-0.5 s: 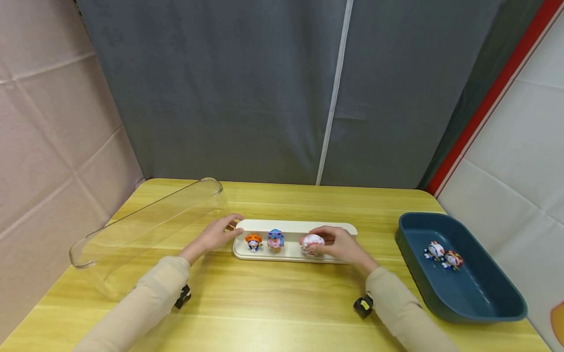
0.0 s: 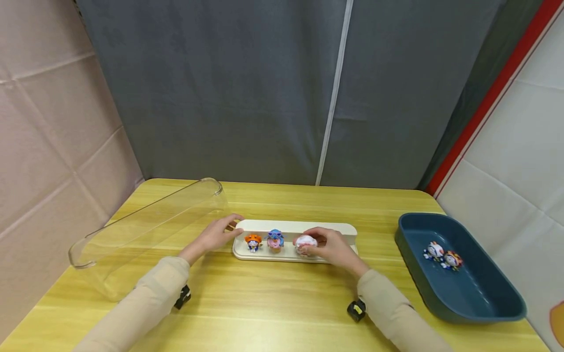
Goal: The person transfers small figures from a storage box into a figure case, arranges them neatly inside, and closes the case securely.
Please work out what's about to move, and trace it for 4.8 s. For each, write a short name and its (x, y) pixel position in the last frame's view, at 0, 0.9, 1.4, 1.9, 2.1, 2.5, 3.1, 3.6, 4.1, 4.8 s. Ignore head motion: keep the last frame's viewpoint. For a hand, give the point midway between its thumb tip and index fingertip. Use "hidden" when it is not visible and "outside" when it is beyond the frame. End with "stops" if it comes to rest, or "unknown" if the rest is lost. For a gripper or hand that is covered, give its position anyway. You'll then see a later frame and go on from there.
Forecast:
right hand: (303, 244) (299, 242) (302, 241) (328, 230) (341, 225) (373, 219) (414, 217) (435, 222) (442, 234) (439, 246)

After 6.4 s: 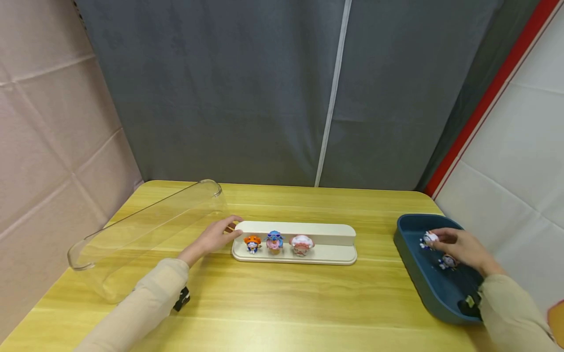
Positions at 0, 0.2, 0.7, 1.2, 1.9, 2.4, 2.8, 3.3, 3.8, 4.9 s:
small white and blue figure: (428, 241) (427, 236) (419, 226) (408, 222) (383, 224) (366, 226) (352, 231) (340, 237) (332, 244) (325, 247)
right hand: (433, 240) (432, 236) (426, 224) (414, 220) (386, 222) (368, 224) (355, 229) (340, 236) (332, 243) (324, 247)

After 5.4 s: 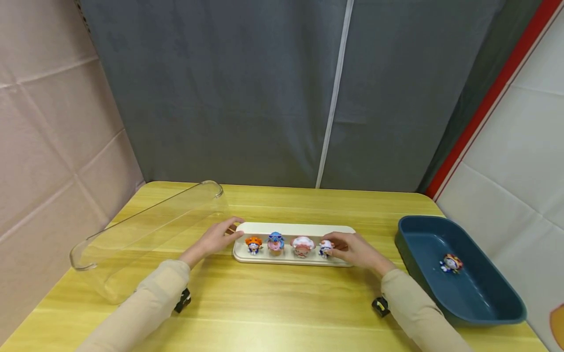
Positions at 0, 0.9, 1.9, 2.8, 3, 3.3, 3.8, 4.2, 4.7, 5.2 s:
right hand: (325, 248) (342, 239) (392, 223) (435, 228) (443, 229) (453, 235) (458, 246) (455, 254) (452, 260) unknown

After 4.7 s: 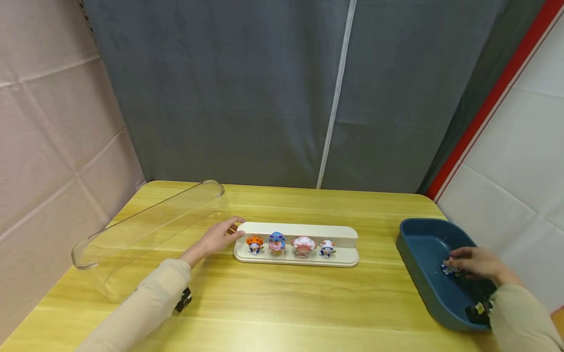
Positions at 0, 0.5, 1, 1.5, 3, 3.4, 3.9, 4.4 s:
small figure with a red and gold hat: (451, 267) (449, 263) (447, 259) (440, 251) (401, 230) (384, 231) (365, 238) (351, 246)

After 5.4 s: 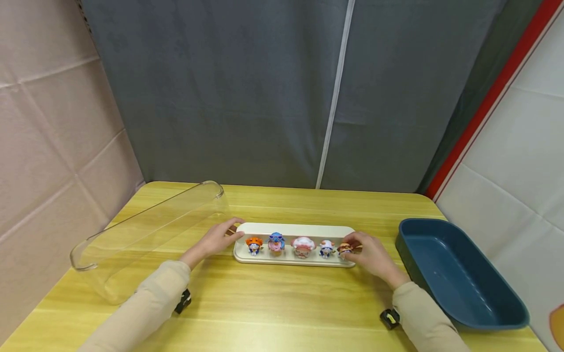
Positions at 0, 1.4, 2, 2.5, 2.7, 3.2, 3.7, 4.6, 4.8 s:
right hand: (342, 251) (357, 240) (360, 251) (356, 258) stops

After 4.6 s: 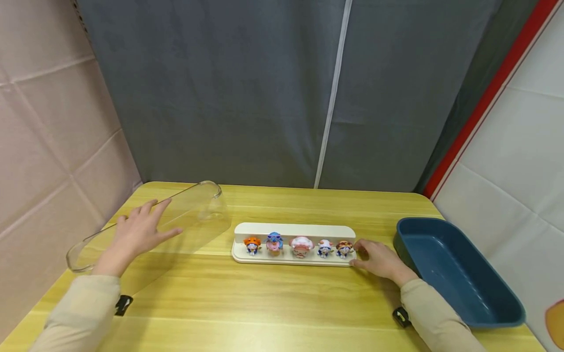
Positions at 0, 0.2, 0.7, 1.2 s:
clear plastic case cover: (150, 238) (150, 237) (150, 237) (150, 219)
left hand: (173, 215) (173, 215) (173, 215) (176, 201)

